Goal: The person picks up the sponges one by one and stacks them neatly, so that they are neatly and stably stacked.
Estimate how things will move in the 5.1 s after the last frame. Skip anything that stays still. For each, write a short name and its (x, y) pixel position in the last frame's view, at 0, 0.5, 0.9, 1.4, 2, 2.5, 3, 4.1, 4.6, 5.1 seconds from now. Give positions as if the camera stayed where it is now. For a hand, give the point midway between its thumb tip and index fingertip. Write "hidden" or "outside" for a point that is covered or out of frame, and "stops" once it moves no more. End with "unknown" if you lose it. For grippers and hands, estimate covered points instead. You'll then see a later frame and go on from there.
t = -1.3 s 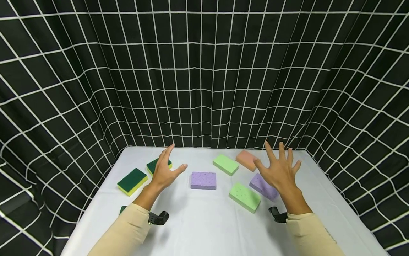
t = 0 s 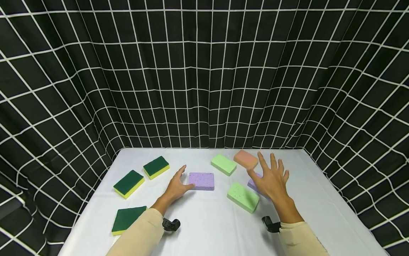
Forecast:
light green sponge: (243, 197) (243, 197) (243, 197) (243, 197) (243, 197) (243, 197) (243, 196) (242, 188) (238, 178) (230, 171)
right hand: (259, 161) (257, 167) (257, 171) (260, 173) (262, 181) (258, 193) (257, 202) (258, 191) (254, 181) (245, 173)

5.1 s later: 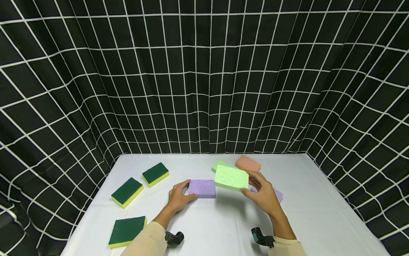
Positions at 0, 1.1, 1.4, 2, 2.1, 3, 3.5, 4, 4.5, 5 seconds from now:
light green sponge: (231, 178) (210, 175) (207, 176) (203, 181) (202, 183) stops
right hand: (247, 180) (225, 177) (222, 177) (217, 180) (217, 182) stops

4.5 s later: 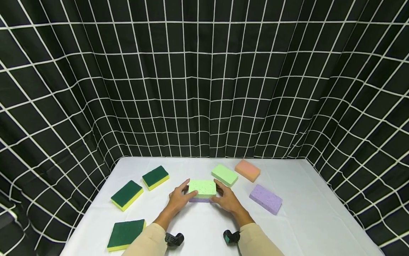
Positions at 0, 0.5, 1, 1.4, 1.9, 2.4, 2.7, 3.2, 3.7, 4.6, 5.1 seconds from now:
right hand: (216, 189) (218, 188) (227, 181) (235, 174) (259, 173) (279, 177) (284, 182) (283, 191) (281, 199) (282, 205) (282, 205)

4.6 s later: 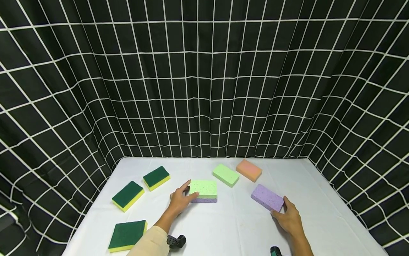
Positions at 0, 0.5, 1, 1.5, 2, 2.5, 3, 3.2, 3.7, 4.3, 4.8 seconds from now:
purple sponge: (267, 198) (267, 198) (268, 194) (268, 191) (265, 186) (263, 182) (253, 180) (249, 179) (238, 177) (227, 175) (219, 176)
right hand: (284, 205) (284, 205) (284, 201) (284, 196) (281, 191) (279, 188) (269, 185) (264, 184) (255, 180) (242, 177) (235, 178)

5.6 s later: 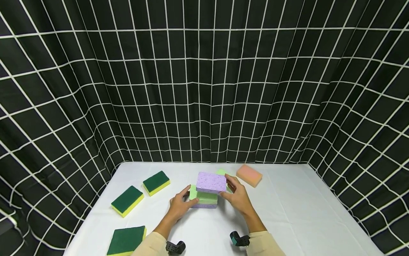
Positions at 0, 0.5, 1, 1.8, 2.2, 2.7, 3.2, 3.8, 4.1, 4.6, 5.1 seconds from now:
purple sponge: (212, 183) (207, 186) (205, 189) stops
right hand: (227, 184) (222, 187) (220, 190) (219, 190) unknown

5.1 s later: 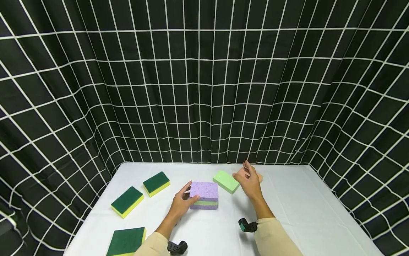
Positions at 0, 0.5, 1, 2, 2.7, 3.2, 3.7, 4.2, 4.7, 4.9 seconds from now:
light green sponge: (226, 181) (226, 181) (226, 180) (227, 180) (234, 182) (236, 177) (236, 174) (231, 171) (223, 170) (220, 171)
right hand: (244, 167) (240, 175) (237, 183) (239, 185) (248, 185) (252, 181) (252, 177) (246, 175) (239, 173) (237, 173)

